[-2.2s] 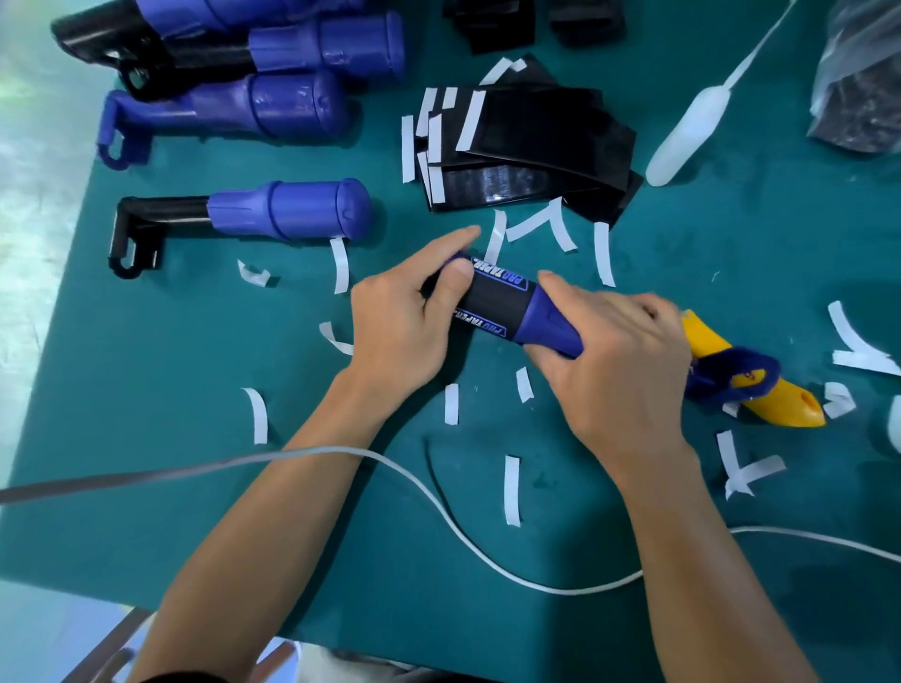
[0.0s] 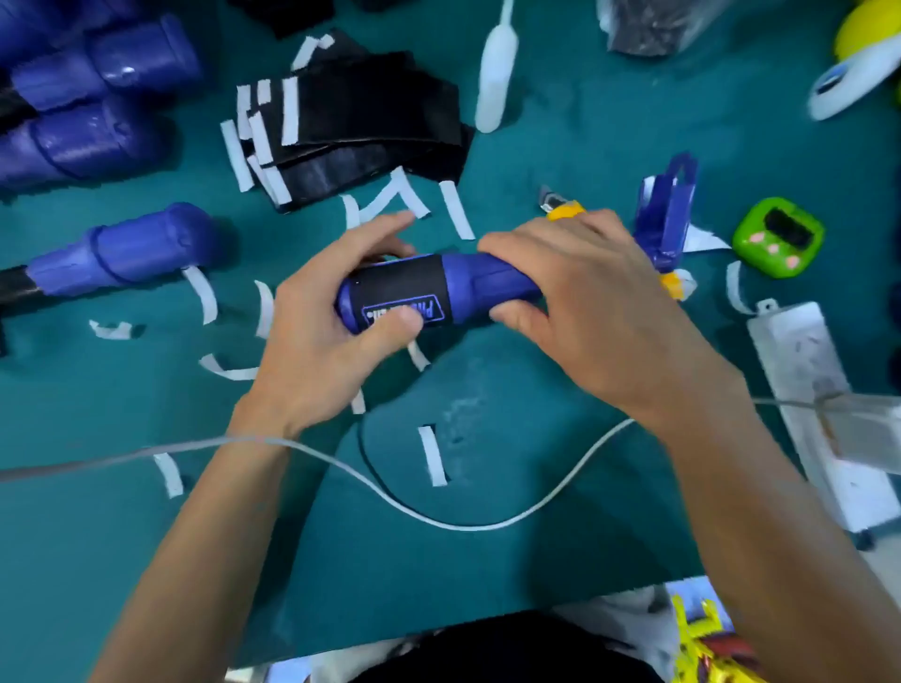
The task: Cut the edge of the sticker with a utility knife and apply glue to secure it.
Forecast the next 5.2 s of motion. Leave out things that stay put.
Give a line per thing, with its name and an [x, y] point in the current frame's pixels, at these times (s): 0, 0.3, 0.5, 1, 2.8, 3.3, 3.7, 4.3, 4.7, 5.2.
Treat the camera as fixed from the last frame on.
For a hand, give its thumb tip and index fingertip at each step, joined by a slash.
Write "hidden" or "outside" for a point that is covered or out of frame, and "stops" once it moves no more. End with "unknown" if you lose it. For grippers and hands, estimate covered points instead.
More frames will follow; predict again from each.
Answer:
blue pump with ProTaper label: [500, 279] outside hidden outside outside outside outside outside outside outside
left hand: [414, 303]/[407, 220] [862, 255]/[886, 127] outside outside outside outside outside outside outside outside
right hand: [499, 300]/[496, 248] outside unknown

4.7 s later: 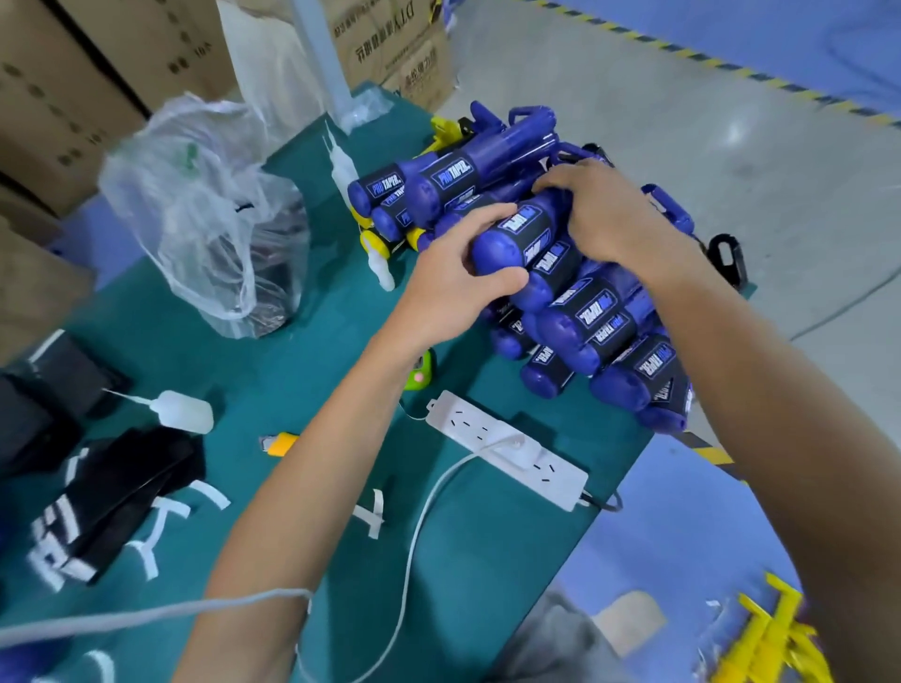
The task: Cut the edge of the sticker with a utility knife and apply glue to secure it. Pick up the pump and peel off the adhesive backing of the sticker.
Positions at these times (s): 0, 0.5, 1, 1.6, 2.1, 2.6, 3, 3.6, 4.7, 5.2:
blue pump with ProTaper label: [549, 215] [541, 219] [504, 247] hidden hidden hidden hidden hidden hidden hidden
blue pump with black handle: hidden hidden hidden outside outside [133, 589] [133, 596] [136, 588] outside [144, 564]
black ProTaper sticker: hidden hidden hidden [126, 469] [126, 469] [126, 469] [126, 469] [91, 496] [266, 448] [233, 498]
white adhesive backing strip: hidden hidden hidden hidden [57, 527] [57, 527] [57, 527] [33, 551] hidden hidden
left hand: [522, 277]/[516, 210] [517, 262]/[498, 208] [429, 292]/[417, 233] [11, 677]/outside outside [192, 567]/[143, 546] [195, 562]/[157, 545] [190, 559]/[144, 547] [10, 586]/outside [113, 615]/[51, 619]
right hand: [579, 220]/[538, 194] [578, 211]/[528, 183] [520, 231]/[467, 180] [90, 559]/[36, 555] [51, 646]/[2, 630] [233, 524]/[195, 495] [225, 541]/[199, 508] [114, 485]/[132, 482] [249, 460]/[231, 465] [217, 495]/[188, 506]

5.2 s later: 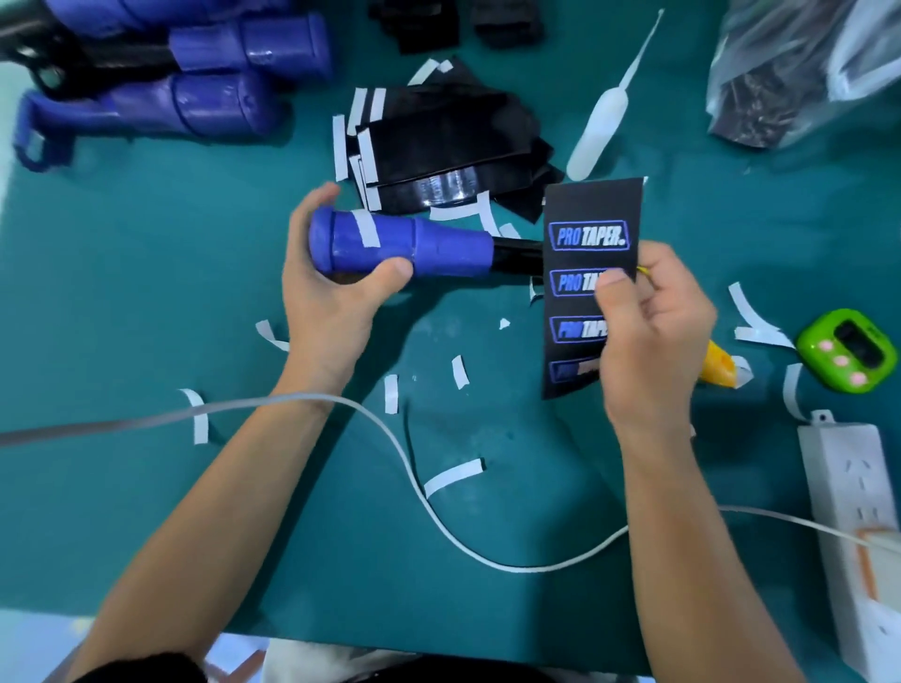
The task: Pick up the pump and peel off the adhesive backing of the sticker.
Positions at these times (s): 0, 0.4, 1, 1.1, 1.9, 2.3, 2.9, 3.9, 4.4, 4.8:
blue pump with black handle: [458, 252] [465, 280] [494, 272] stops
black ProTaper sticker: [587, 286] [509, 307] [494, 354] [495, 357] [491, 382] [493, 395] [491, 410] [492, 407] [498, 400] [508, 381]
white adhesive backing strip: hidden hidden hidden hidden [481, 292] [477, 309] [463, 319] [466, 318] [485, 317] [494, 307]
left hand: [398, 267]/[348, 208] [438, 323]/[417, 225] [436, 311]/[421, 232] [442, 334]/[441, 255] [456, 308]/[447, 291] [458, 312]/[459, 305] [454, 320]/[451, 320] [449, 324]/[463, 321] [468, 322]/[478, 313] [459, 328]/[458, 278]
right hand: [603, 273]/[594, 259] [524, 294]/[523, 239] [495, 338]/[475, 316] [490, 352]/[465, 325] [487, 322]/[477, 305] [481, 330]/[481, 347] [489, 325]/[496, 362] [474, 336]/[462, 349] [499, 322]/[490, 353] [535, 287]/[517, 285]

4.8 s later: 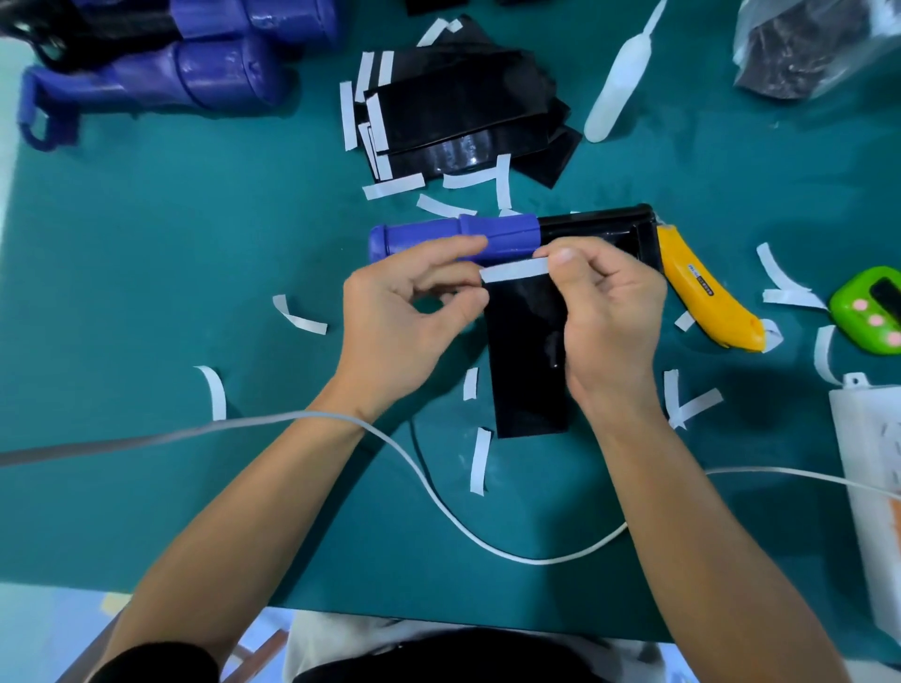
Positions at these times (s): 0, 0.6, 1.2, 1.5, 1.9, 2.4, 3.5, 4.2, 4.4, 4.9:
black ProTaper sticker: [528, 349] [506, 363] [519, 360] [521, 361] [514, 364] [507, 366] [508, 369] [519, 359] [513, 349] [521, 369]
white adhesive backing strip: [514, 270] [508, 265] [499, 268] [502, 267] [509, 267] [501, 276] [507, 274] [521, 279] [627, 243] [593, 374]
left hand: [477, 294]/[476, 240] [489, 297]/[487, 254] [489, 301]/[489, 254] [491, 302]/[487, 256] [489, 304]/[490, 257] [484, 303]/[495, 252] [476, 302]/[470, 249] [469, 297]/[464, 242] [460, 291]/[453, 241] [440, 312]/[443, 301]
right hand: [555, 249]/[538, 246] [503, 291]/[499, 284] [509, 281]/[500, 282] [506, 288]/[502, 287] [510, 292]/[504, 291] [523, 285]/[521, 312] [515, 286]/[506, 291] [536, 274]/[524, 272] [655, 239]/[651, 236] [599, 335]/[601, 339]

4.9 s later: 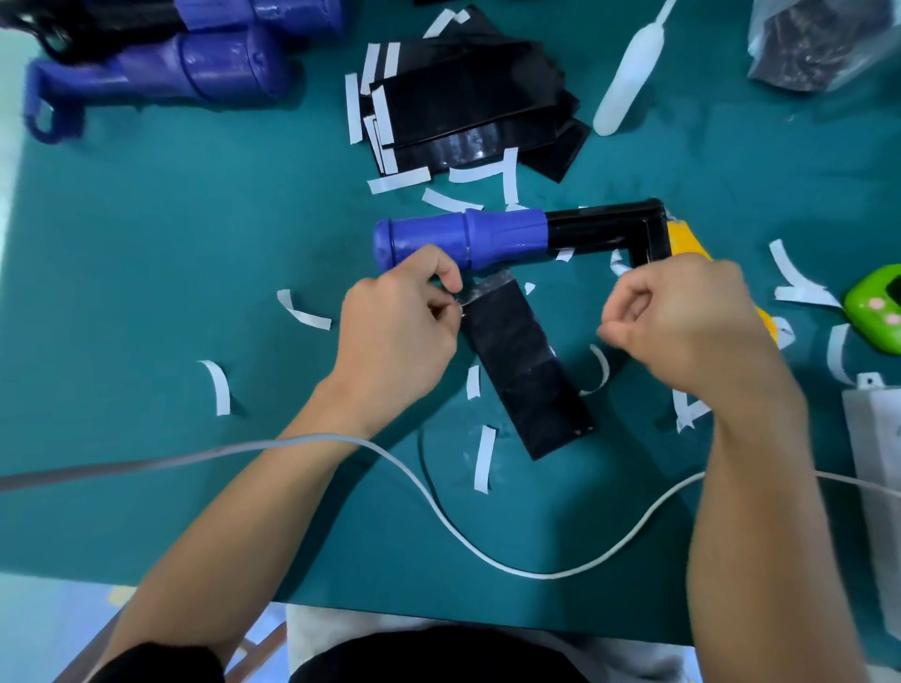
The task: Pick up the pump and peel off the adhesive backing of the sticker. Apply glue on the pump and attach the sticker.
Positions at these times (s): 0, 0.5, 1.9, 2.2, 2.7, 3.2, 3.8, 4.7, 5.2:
blue pump with black handle: [522, 234] [522, 234] [526, 215] [507, 219] [492, 224] [455, 229] stops
white glue bottle with long nozzle: [629, 79] [629, 79] [613, 176] [565, 126] [564, 139] [518, 160] [504, 167] [502, 169] [512, 164]
left hand: [445, 307]/[449, 296] [351, 202]/[353, 186] [445, 266]/[420, 207] [447, 263]/[414, 212] [450, 269]/[418, 218] stops
right hand: [606, 331]/[609, 335] [617, 140]/[710, 10] [578, 197]/[587, 181] [548, 132]/[532, 140] [500, 138]/[520, 146] [460, 162]/[488, 158] [447, 162]/[476, 158] [452, 171]/[482, 176] [458, 165]/[492, 174]

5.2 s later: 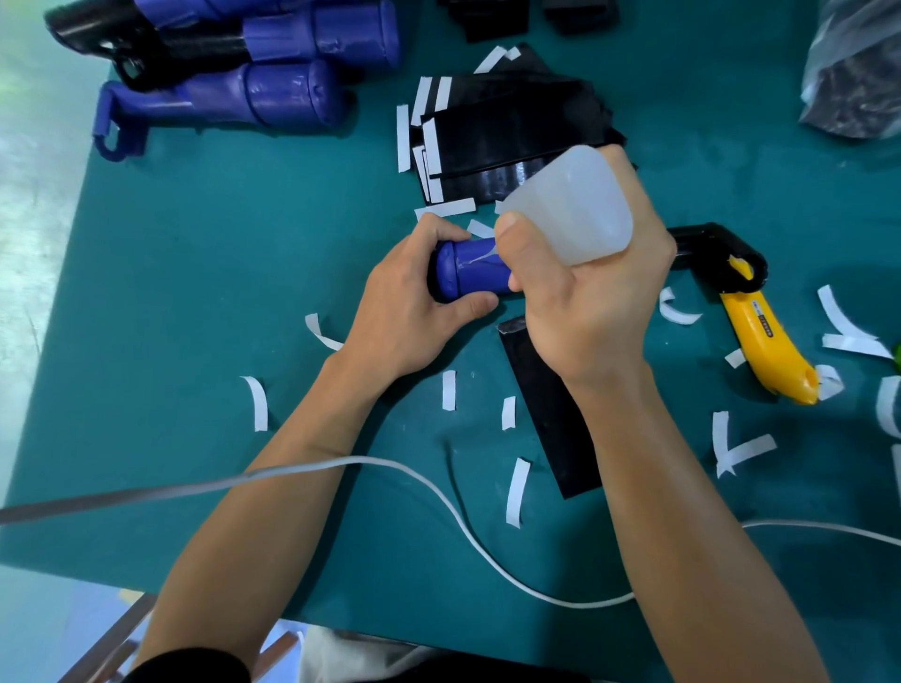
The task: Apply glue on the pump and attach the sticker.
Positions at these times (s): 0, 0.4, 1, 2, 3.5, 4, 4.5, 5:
blue pump with black handle: [496, 266] [495, 267] [510, 266] [549, 264] [583, 264] [582, 264] [589, 259] [586, 254]
black ProTaper sticker: [552, 407] [552, 407] [552, 407] [552, 407] [552, 407] [552, 407] [547, 333] [515, 351]
white glue bottle with long nozzle: [569, 208] [567, 208] [585, 200] [619, 184] hidden [759, 110] [718, 140] [718, 140]
left hand: [495, 299]/[462, 254] [492, 299]/[462, 254] [494, 301]/[460, 252] [488, 302]/[459, 250] [490, 310]/[463, 256] [492, 310]/[466, 253] [489, 300]/[474, 226] [465, 295]/[464, 231]
right hand: [516, 207]/[548, 217] [512, 205]/[545, 219] [529, 204]/[558, 215] [559, 197]/[605, 212] unknown

